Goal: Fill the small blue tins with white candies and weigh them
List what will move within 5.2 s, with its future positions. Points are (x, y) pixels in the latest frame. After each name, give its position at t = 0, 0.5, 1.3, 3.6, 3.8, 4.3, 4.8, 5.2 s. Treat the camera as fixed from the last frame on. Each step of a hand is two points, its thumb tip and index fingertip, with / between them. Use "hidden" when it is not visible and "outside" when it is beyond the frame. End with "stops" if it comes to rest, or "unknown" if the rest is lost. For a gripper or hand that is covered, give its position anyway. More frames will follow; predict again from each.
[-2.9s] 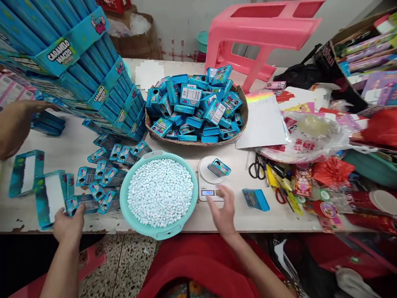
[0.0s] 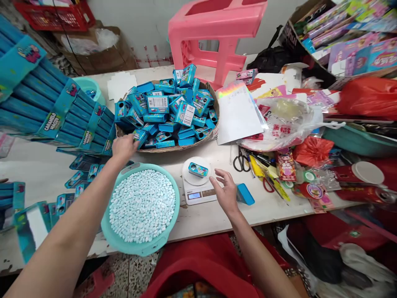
small blue candy tin: (140, 137) (134, 129) (208, 214) (201, 208) (194, 211) (170, 212) (145, 214) (140, 216)
left hand: (139, 142)/(133, 136) (140, 135)/(130, 133) (186, 180)/(188, 165) unknown
right hand: (213, 178)/(215, 171) (220, 189)/(220, 185) (213, 219)/(214, 212) (205, 218)/(205, 202) (198, 218)/(198, 202) (168, 216)/(172, 205) (146, 219)/(146, 208) (135, 224)/(136, 210)

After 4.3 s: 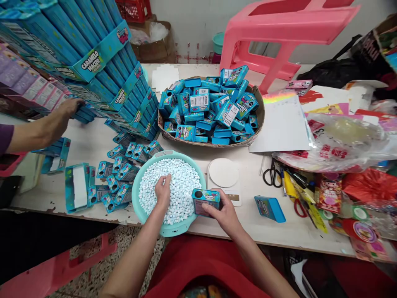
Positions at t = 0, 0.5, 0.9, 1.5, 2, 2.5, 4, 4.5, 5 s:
small blue candy tin: (206, 201) (184, 195) (179, 196) (181, 192) (182, 189) (179, 192) (189, 189) (180, 195) (177, 195)
right hand: (204, 203)/(207, 196) (182, 200)/(184, 191) (173, 202)/(175, 190) (175, 197)/(177, 185) (175, 194)/(177, 183) (175, 195)/(177, 184) (184, 194)/(187, 183) (174, 199)/(174, 188) (172, 199)/(173, 188)

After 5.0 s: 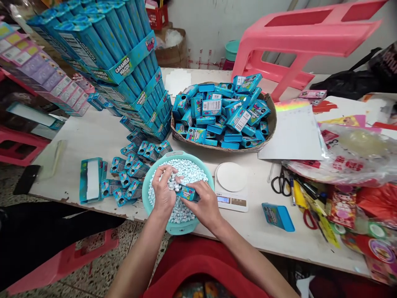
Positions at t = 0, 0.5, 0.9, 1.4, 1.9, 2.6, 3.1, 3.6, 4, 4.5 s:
small blue candy tin: (187, 193) (188, 189) (189, 190) (188, 190) (201, 187) (238, 173) stops
small blue candy tin: hidden hidden hidden hidden hidden (200, 127) (216, 159) (241, 232) (241, 223) (249, 226)
left hand: (173, 167)/(172, 168) (173, 163)/(175, 171) (172, 164)/(175, 170) (178, 163)/(180, 171) (178, 163)/(179, 168) (210, 135)/(197, 118) (222, 167)/(216, 145) (200, 173)/(197, 165) (195, 177)/(192, 177) (181, 171)/(182, 174)
right hand: (184, 195)/(186, 185) (185, 194)/(188, 183) (185, 194)/(188, 183) (186, 195)/(189, 182) (204, 193)/(209, 180) (244, 177)/(252, 169) (262, 211)/(255, 202) (243, 234)/(242, 222) (241, 227)/(243, 216) (262, 235)/(257, 218)

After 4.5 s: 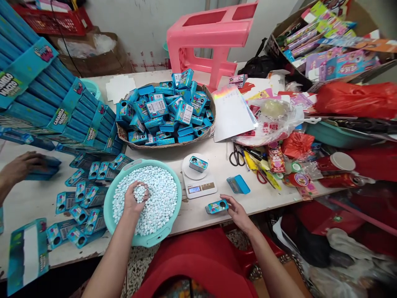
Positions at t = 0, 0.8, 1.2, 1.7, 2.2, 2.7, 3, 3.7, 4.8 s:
small blue candy tin: (217, 207) (211, 211) (162, 197) (146, 202) (147, 199) (148, 198) (159, 199) (158, 197) (146, 204)
left hand: (140, 183)/(142, 186) (135, 182)/(138, 185) (119, 179)/(125, 186) (119, 181)/(125, 188) (122, 180)/(128, 184) (124, 181)/(131, 182) (134, 174)/(134, 176) (139, 182)/(140, 186) (123, 183)/(127, 192)
right hand: (228, 210)/(222, 197) (210, 211)/(215, 204) (157, 203)/(161, 189) (141, 210)/(141, 194) (137, 208)/(145, 192) (138, 206)/(145, 192) (150, 211)/(159, 193) (159, 203)/(160, 190) (143, 212)/(144, 199)

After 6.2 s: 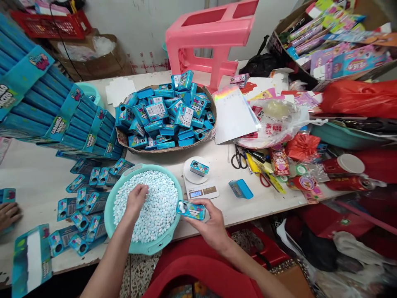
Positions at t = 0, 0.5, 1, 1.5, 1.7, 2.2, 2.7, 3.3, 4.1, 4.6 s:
small blue candy tin: (199, 168) (199, 168) (199, 168) (167, 190) (167, 193) (170, 189) (197, 169) (23, 263) stops
small blue candy tin: (191, 210) (212, 210) stops
small blue candy tin: hidden hidden hidden hidden hidden hidden hidden (189, 130) (188, 128) (216, 181)
left hand: (149, 185)/(146, 188) (184, 169)/(185, 167) (165, 175)/(166, 176) (147, 183)/(154, 181) (149, 184)/(153, 183) (157, 180)/(164, 181) (155, 182)/(154, 180) (195, 137)/(189, 131) (193, 128)/(185, 127) (212, 196)/(208, 175)
right hand: (188, 217)/(192, 204) (213, 214)/(213, 206) (197, 169)/(201, 163) (166, 195)/(161, 187) (168, 197)/(161, 189) (171, 194)/(168, 189) (197, 172)/(199, 166) (226, 173)/(226, 168) (221, 179)/(221, 176) (221, 174)/(214, 172)

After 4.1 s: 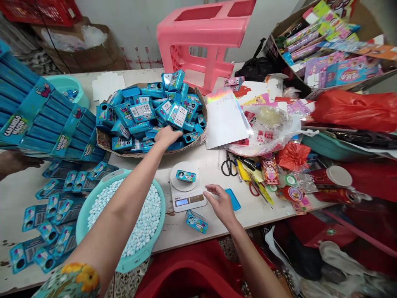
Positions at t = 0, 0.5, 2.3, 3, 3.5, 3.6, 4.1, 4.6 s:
small blue candy tin: (176, 133) (196, 198) (148, 249) (159, 229) (144, 226) (137, 231) (124, 236) (121, 235)
left hand: (180, 133)/(172, 132) (189, 217)/(187, 193) (146, 247)/(150, 218) (120, 209)/(117, 208) (112, 204)/(117, 206) (103, 209)/(108, 211) (84, 219)/(90, 218) (90, 214)/(93, 215)
right hand: (206, 192)/(207, 188) (204, 189)/(198, 185) unknown

